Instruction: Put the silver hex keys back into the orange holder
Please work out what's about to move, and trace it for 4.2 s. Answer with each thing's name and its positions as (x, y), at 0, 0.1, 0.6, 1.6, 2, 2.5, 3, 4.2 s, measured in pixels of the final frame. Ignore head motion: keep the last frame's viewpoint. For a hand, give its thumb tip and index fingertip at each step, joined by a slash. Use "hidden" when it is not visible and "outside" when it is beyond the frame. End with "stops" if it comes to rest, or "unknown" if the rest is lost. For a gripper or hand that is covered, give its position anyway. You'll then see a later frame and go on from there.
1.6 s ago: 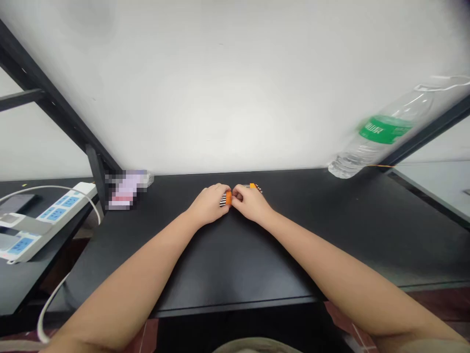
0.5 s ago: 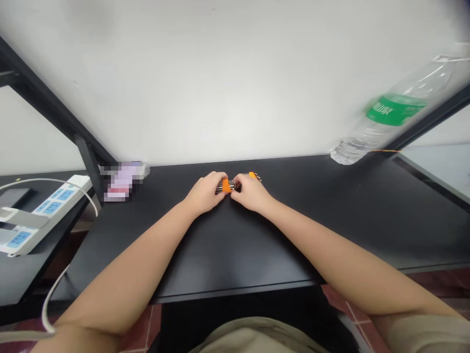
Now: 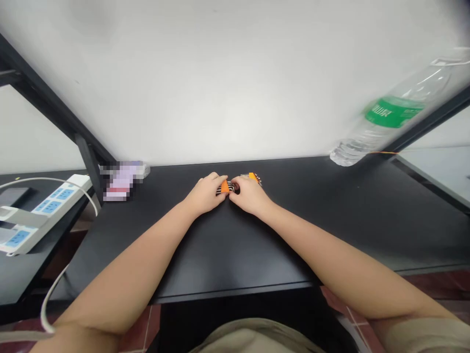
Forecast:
orange hex key holder: (225, 187) (225, 187) (224, 189) (221, 191) (215, 188) (214, 188) (214, 188) (231, 192)
left hand: (225, 193)/(229, 179) (225, 194)/(228, 180) (225, 195)/(227, 186) (219, 198)/(226, 186) (214, 195)/(221, 184) (213, 195)/(219, 183) (214, 195)/(220, 183) (231, 198)/(240, 181)
right hand: (233, 193)/(233, 191) (233, 193)/(235, 193) (234, 194)/(234, 191) (238, 190)/(233, 187) (242, 190)/(238, 188) (250, 186)/(245, 190) (244, 192)/(239, 192) (234, 186)/(233, 190)

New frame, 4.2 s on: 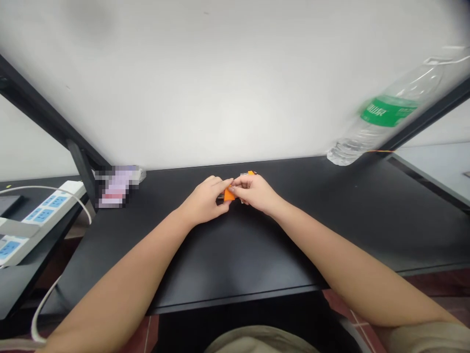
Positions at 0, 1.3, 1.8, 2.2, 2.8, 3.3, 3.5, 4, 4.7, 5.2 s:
orange hex key holder: (228, 195) (217, 186) (215, 186) (215, 186) (214, 185) (211, 182) (210, 180) (216, 181) (218, 186) (218, 187)
large silver hex key: hidden (232, 197) (232, 197) (232, 197) (229, 198) (228, 202) (229, 200) (230, 183) (223, 195) (223, 196)
left hand: (229, 201)/(237, 184) (218, 193)/(220, 177) (217, 192)/(219, 177) (217, 192)/(219, 176) (216, 191)/(217, 176) (215, 190)/(215, 174) (216, 189)/(215, 173) (221, 191)/(220, 174) (219, 196)/(224, 178) (221, 195)/(225, 180)
right hand: (231, 189)/(230, 193) (244, 189)/(244, 191) (249, 187)/(246, 189) (248, 187)/(244, 188) (239, 197)/(242, 195) (241, 202)/(240, 204) (242, 200)/(238, 202) (245, 184)/(237, 186) (240, 197)/(240, 200) (242, 197)/(239, 198)

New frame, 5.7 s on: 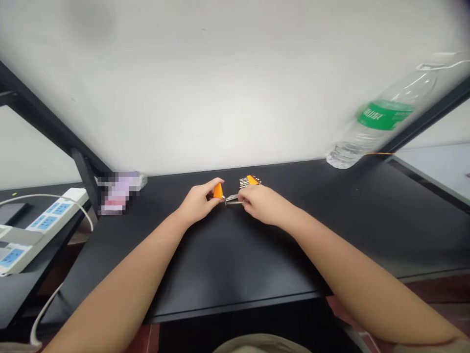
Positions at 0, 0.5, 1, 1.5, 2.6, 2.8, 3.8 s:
right hand: (248, 203)/(244, 207) (244, 194)/(235, 199) (244, 194)/(235, 198) (242, 197)/(233, 201) (237, 201)/(229, 196) (239, 199)/(236, 200) (241, 192)/(235, 196)

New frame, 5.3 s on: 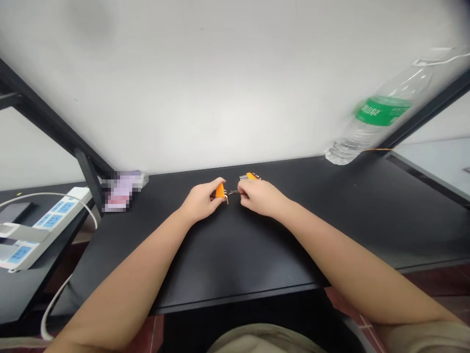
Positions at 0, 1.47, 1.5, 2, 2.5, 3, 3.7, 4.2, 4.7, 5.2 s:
left hand: (224, 199)/(227, 185) (223, 197)/(226, 183) (223, 197)/(226, 183) (223, 198)/(225, 182) (226, 200)/(229, 185) (227, 201)/(229, 185) (227, 202)/(229, 185) (227, 202)/(229, 185) (228, 203)/(230, 186) (231, 204)/(234, 192)
right hand: (246, 197)/(244, 199) (242, 191)/(237, 191) (243, 191)/(238, 192) (246, 193)/(248, 199) (244, 191)/(241, 194) (243, 190)/(238, 194) (243, 189)/(238, 193) (244, 189)/(237, 194) (244, 190)/(237, 195) (234, 191)/(232, 193)

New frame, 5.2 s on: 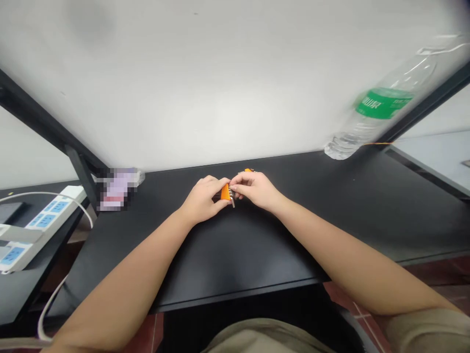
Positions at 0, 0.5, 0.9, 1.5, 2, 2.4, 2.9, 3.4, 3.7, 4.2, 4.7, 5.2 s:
orange hex key holder: (248, 171) (248, 171) (248, 171) (248, 171) (248, 171) (248, 171) (248, 171) (248, 171) (248, 171) (248, 171) (251, 175) (237, 188)
small silver hex key: hidden hidden (238, 196) (238, 196) (238, 196) (238, 196) (236, 187) (230, 184) (231, 187) (229, 184) hidden hidden
bunch of silver hex keys: (242, 175) (242, 175) (242, 175) (242, 175) (242, 175) (242, 175) (242, 175) hidden hidden hidden (243, 177) (228, 188)
left hand: (229, 201)/(232, 189) (224, 196)/(224, 179) (225, 198)/(226, 179) (227, 201)/(229, 181) (228, 201)/(231, 190) (224, 196)/(228, 178) (225, 197)/(227, 179) (225, 199)/(227, 183) (227, 201)/(230, 187) (228, 200)/(229, 185) (225, 198)/(226, 180) (222, 195)/(223, 184)
right hand: (232, 188)/(230, 190) (244, 192)/(243, 196) (246, 192)/(247, 194) (241, 186)/(238, 192) (235, 188)/(227, 191) (244, 196)/(242, 197) (246, 194)/(244, 194) (240, 187)/(236, 190) (238, 189)/(235, 194) (233, 186)/(229, 189) (252, 178)/(247, 175) (243, 192)/(238, 188)

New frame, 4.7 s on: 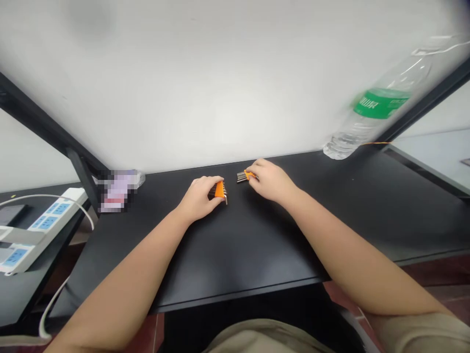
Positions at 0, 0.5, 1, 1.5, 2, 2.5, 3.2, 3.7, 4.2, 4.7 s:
orange hex key holder: (220, 189) (215, 191) (224, 193) (213, 187) hidden hidden hidden (201, 179) stops
orange hex key holder: (250, 176) (236, 189) (233, 192) (231, 191) (230, 191) (223, 196) (220, 197) stops
bunch of silver hex keys: (242, 177) (227, 189) (225, 192) (223, 195) (221, 194) (227, 196) (228, 196) (228, 194) stops
left hand: (224, 198)/(224, 181) (221, 196)/(222, 185) (226, 200)/(227, 185) (217, 192)/(217, 181) (210, 192)/(216, 180) (224, 201)/(222, 194) stops
right hand: (250, 178)/(245, 176) (242, 193)/(237, 189) (234, 187)/(228, 190) (239, 188)/(241, 189) (239, 195)/(244, 198) (230, 200)/(235, 202) (234, 196)/(231, 193) (235, 194)/(232, 195) (238, 194)/(232, 190) (243, 192)/(241, 192)

